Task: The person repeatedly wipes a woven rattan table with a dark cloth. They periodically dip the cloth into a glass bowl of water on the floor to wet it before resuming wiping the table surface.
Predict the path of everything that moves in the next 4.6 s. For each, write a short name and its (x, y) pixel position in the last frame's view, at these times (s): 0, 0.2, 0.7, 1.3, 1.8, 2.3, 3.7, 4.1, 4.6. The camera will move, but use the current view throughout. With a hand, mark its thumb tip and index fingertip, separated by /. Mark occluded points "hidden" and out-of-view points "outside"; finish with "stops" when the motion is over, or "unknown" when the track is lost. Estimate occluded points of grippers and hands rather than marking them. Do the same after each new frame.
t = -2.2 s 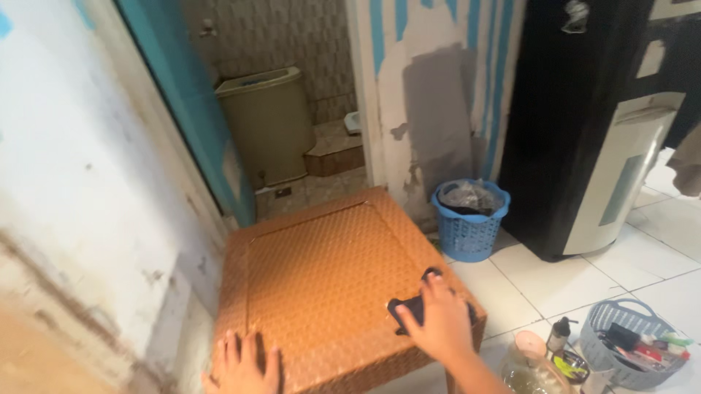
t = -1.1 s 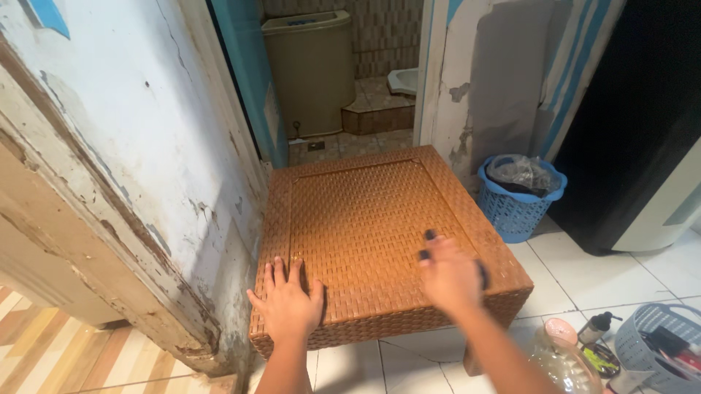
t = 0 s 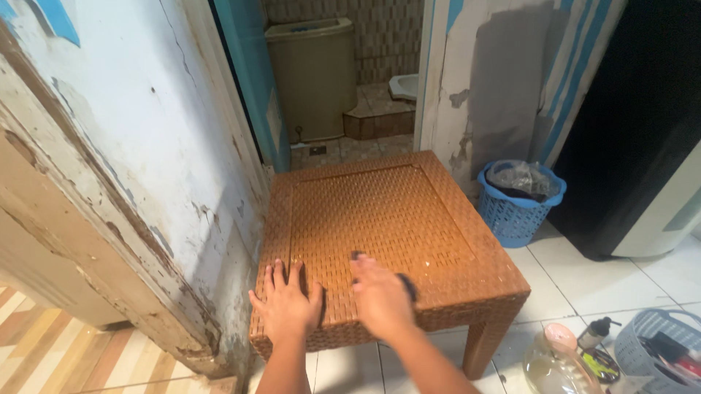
dark cloth: (383, 279) (349, 281) (475, 242) (395, 275) (444, 245) (358, 292) (455, 252) (341, 282) (467, 251)
right hand: (360, 283)/(355, 261) (359, 293)/(349, 270) (485, 251)/(485, 230) (399, 287)/(402, 272) (447, 259)/(455, 252) (364, 304)/(366, 290) (454, 263)/(469, 256) (343, 295)/(346, 284) (472, 252)/(477, 251)

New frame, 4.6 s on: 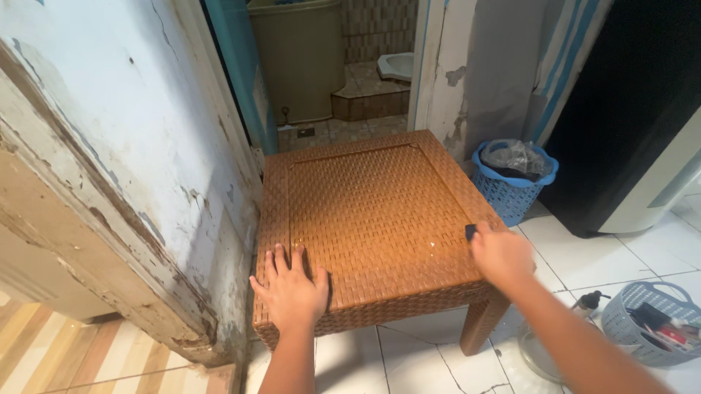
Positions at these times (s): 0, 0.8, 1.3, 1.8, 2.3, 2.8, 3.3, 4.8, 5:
dark cloth: (472, 233) (459, 241) (376, 252) (402, 257) (383, 230) (363, 260) (419, 232) (340, 262) (407, 239)
right hand: (478, 235)/(482, 233) (469, 246)/(477, 239) (378, 275)/(375, 258) (415, 271)/(404, 254) (382, 251)/(391, 243) (382, 274)/(369, 263) (423, 251)/(419, 231) (357, 277)/(342, 266) (426, 247)/(415, 242)

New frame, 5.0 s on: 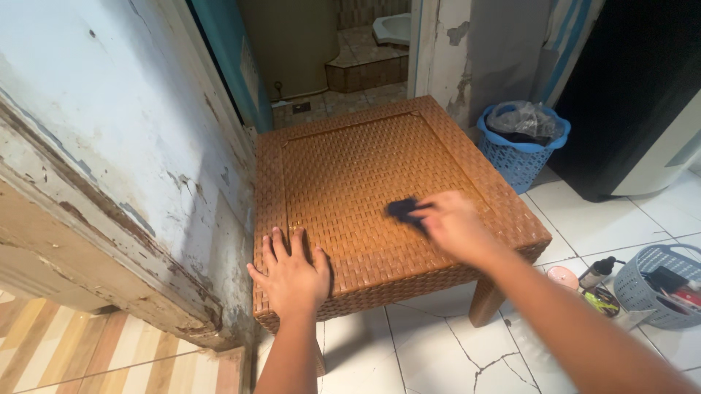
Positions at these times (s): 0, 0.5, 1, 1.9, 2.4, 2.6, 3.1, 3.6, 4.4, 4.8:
dark cloth: (409, 212) (342, 224) (402, 236) (409, 204) (355, 229) (332, 239) (470, 208) (349, 234) (354, 226) (411, 216)
right hand: (428, 220)/(417, 215) (341, 239)/(342, 234) (407, 243)/(412, 237) (416, 215)/(420, 207) (373, 230)/(372, 231) (326, 242)/(336, 240) (474, 211)/(482, 212) (351, 246)/(355, 238) (339, 243)/(346, 239) (418, 238)/(420, 228)

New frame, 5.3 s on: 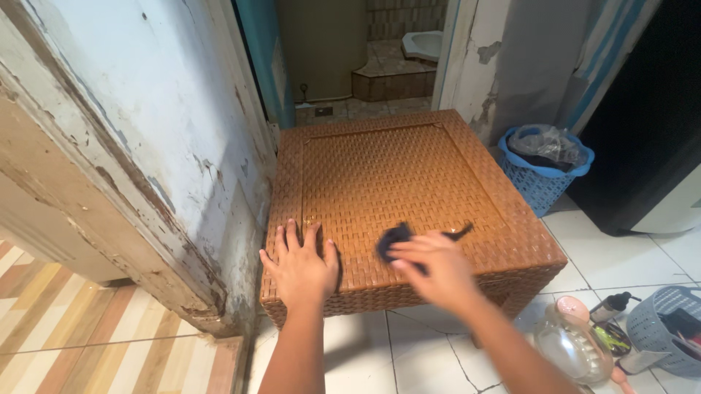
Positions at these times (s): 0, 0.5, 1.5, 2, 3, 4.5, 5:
dark cloth: (399, 243) (382, 249) (334, 265) (472, 233) (485, 227) (355, 251) (462, 247)
left hand: (327, 244)/(313, 225) (318, 241)/(313, 226) (304, 249)/(301, 230) (314, 249)/(303, 231) (319, 250)/(305, 230) stops
right hand: (397, 264)/(394, 251) (399, 262)/(391, 251) (334, 287)/(332, 273) (480, 237)/(490, 214) (491, 230)/(489, 219) (356, 255)/(366, 255) (472, 250)/(486, 247)

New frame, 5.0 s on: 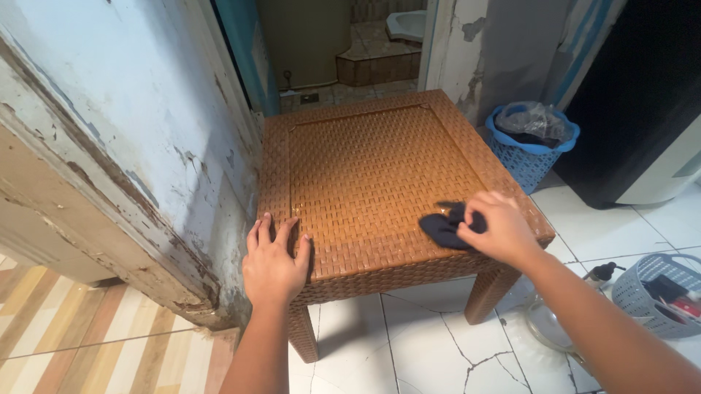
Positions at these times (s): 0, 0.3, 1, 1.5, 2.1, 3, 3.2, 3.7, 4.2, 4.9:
dark cloth: (451, 227) (413, 243) (453, 211) (353, 240) (493, 243) (454, 144) (468, 172) (491, 199) (480, 156) (583, 293)
left hand: (306, 239)/(292, 219) (307, 239)/(293, 220) (306, 239)/(294, 220) (309, 238)/(295, 218) (305, 238)/(295, 216) (452, 187)/(440, 165) (451, 186)/(440, 164) (449, 190)/(438, 168) (451, 188)/(441, 166) (590, 301)/(580, 281)
right hand: (461, 228)/(474, 225) (409, 245)/(404, 227) (462, 204)/(448, 186) (348, 246)/(361, 223) (488, 244)/(473, 228) (455, 140)/(450, 130) (467, 167)/(462, 155) (490, 196)/(481, 180) (484, 148)/(487, 147) (592, 307)/(586, 303)

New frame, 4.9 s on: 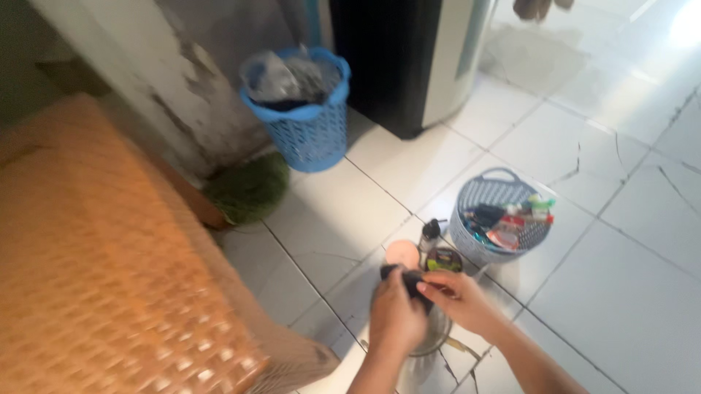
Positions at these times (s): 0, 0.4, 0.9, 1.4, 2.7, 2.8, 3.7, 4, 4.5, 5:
dark cloth: (410, 280) (396, 284) (415, 305) (410, 308) (404, 304) (401, 301) (425, 287) (415, 295) (418, 300) (409, 320)
left hand: (414, 299)/(400, 271) (394, 327)/(392, 300) (414, 326)/(403, 292) (408, 325)/(407, 315) (409, 321)/(399, 293) (405, 334)/(400, 309) (413, 304)/(407, 290) (433, 300)/(414, 287) (406, 276)/(426, 283) (417, 338)/(420, 333)
right hand: (425, 289)/(420, 282) (416, 320)/(402, 296) (419, 320)/(415, 302) (418, 314)/(414, 302) (405, 296)/(405, 291) (407, 319)/(405, 310) (444, 270)/(437, 268) (425, 330)/(424, 273) (425, 309)/(410, 268) (422, 319)/(413, 298)

